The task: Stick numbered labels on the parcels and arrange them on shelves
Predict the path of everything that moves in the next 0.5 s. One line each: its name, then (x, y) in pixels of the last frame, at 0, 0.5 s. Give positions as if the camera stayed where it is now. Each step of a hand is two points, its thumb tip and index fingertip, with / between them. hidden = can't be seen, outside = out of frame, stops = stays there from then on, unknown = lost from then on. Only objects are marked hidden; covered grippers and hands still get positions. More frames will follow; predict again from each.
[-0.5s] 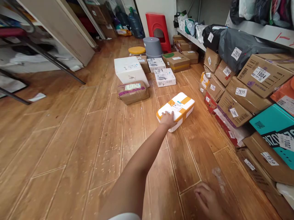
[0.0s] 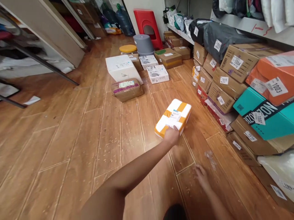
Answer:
white foam box with orange tape: (174, 119) (192, 150)
left hand: (177, 134)/(175, 127) (185, 158)/(181, 139)
right hand: (193, 166)/(193, 168) (199, 163)/(188, 166)

